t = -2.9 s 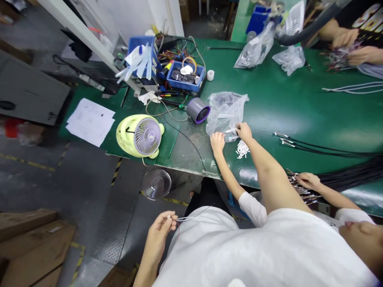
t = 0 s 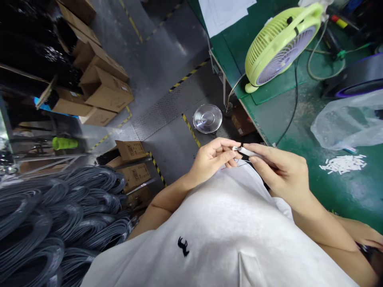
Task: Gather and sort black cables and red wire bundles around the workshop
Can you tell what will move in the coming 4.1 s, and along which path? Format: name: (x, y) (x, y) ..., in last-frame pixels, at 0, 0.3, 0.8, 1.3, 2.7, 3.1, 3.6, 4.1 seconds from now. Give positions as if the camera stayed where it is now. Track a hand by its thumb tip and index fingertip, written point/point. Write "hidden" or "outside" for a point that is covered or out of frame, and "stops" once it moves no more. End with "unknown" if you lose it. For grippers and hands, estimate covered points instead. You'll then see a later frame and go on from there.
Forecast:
thin white and red wires with connector: (237, 159) (235, 158) (235, 155) (237, 157) (241, 155) (239, 153) (239, 152) (242, 144)
small white and silver hand tool: (248, 152) (246, 152) (247, 152) (246, 152) (249, 146) (250, 143) (252, 140) (256, 141)
left hand: (238, 152)/(240, 146) (239, 153)/(239, 146) (237, 153)/(238, 147) (241, 154)/(238, 148) (244, 150)/(239, 148) (242, 145)/(243, 147) (243, 141)/(244, 144) (241, 141)/(244, 143)
right hand: (252, 160)/(243, 146) (250, 160)/(241, 147) (249, 157)/(239, 147) (250, 154)/(241, 151) (248, 147)/(243, 148) (249, 144)/(245, 145) (250, 141)/(244, 139) (251, 142)/(245, 138)

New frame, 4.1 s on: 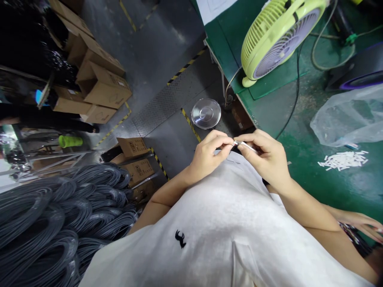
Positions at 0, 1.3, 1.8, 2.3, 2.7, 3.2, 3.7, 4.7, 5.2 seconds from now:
thin white and red wires with connector: (232, 147) (231, 143) (214, 159) (154, 159) (104, 141) (43, 127) (14, 133) (2, 177) (0, 196)
small white and silver hand tool: (245, 145) (241, 141) (284, 101) hidden hidden hidden hidden hidden hidden
left hand: (231, 145)/(234, 147) (231, 141)/(232, 144) (212, 144)/(212, 148) (143, 146)/(149, 148) (92, 140)/(100, 140) (32, 131)/(42, 133) outside/(14, 135) (1, 179)/(2, 178) outside/(2, 197)
right hand: (240, 147)/(234, 142) (235, 143)/(228, 138) (286, 100)/(282, 103) unknown

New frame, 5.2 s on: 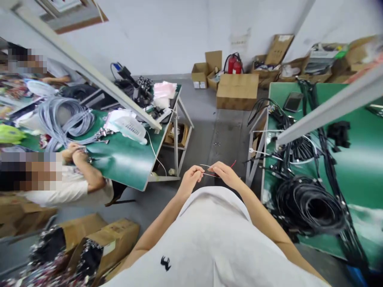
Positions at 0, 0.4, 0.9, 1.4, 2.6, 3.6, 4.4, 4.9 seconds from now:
thin white and red wires with connector: (207, 170) (217, 109) (210, 51) (192, 50) (192, 79) hidden hidden hidden
bundle of black, red and white wires: hidden hidden hidden hidden (200, 77) (171, 3) outside outside
left hand: (201, 173)/(203, 173) (205, 115)/(206, 116) (202, 56)/(204, 58) (188, 49)/(189, 53) (190, 76)/(191, 76) (165, 5)/(169, 11) outside outside
right hand: (213, 168)/(209, 172) (225, 95)/(222, 99) (230, 51)/(230, 55) (204, 52)/(204, 56) (200, 78)/(200, 80) (170, 6)/(171, 12) outside outside

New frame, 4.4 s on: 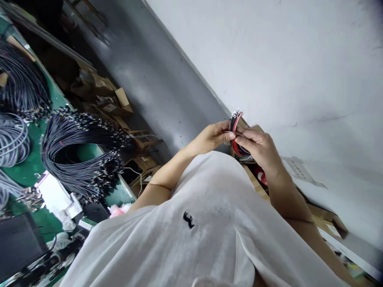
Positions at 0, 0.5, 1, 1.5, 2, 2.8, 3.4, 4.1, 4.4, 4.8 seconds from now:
bundle of black, red and white wires: (235, 139) (237, 145) (233, 144) (233, 144) (231, 140) (219, 138) (184, 113) (168, 108) (183, 104) (198, 102)
left hand: (239, 136)/(242, 135) (241, 137)/(244, 136) (239, 141)/(240, 136) (234, 141)/(238, 139) (233, 136)/(232, 134) (219, 137)/(218, 135) (180, 108)/(188, 110) (161, 96)/(171, 101) (178, 101)/(184, 100) (192, 95)/(195, 95)
right hand: (234, 137)/(235, 143) (241, 135)/(242, 144) (232, 144)/(236, 146) (237, 139)/(243, 145) (251, 140)/(243, 140) (223, 139)/(220, 135) unknown

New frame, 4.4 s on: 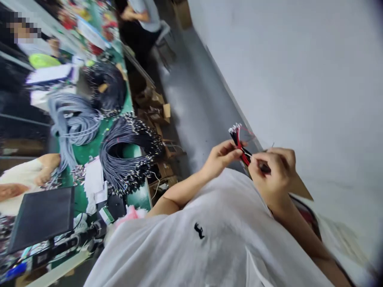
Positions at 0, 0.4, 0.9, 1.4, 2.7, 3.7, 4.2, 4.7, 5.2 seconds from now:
bundle of black, red and white wires: (245, 155) (260, 156) (264, 156) (264, 160) (266, 159) (264, 150) (265, 149) (265, 151) (267, 153)
left hand: (244, 154)/(245, 149) (257, 151)/(256, 148) (261, 150)/(260, 150) (263, 151)/(264, 152) (264, 150)/(264, 145) (264, 148)/(262, 138) (266, 150)/(265, 140) (266, 151)/(267, 143) (267, 151)/(268, 146)
right hand: (255, 161)/(254, 160) (266, 157)/(264, 157) (272, 157)/(270, 155) (277, 157)/(272, 156) (271, 160)/(265, 147) (269, 152)/(266, 158) (273, 152)/(267, 155) stops

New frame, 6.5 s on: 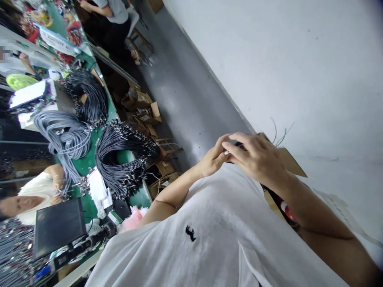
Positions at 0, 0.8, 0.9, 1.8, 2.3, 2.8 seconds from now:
bundle of black, red and white wires: (240, 145) (230, 168) (230, 170) (241, 177) (249, 178) (259, 179)
left hand: (231, 150)/(235, 137) (232, 171)/(227, 174) (231, 174)/(225, 177) (240, 180)/(230, 183) (242, 180)/(229, 183) (252, 179)/(240, 184)
right hand: (232, 152)/(229, 143) (232, 171)/(232, 173) (235, 172)/(233, 175) (248, 180)/(248, 181) (260, 184)/(260, 185) (274, 182)/(277, 185)

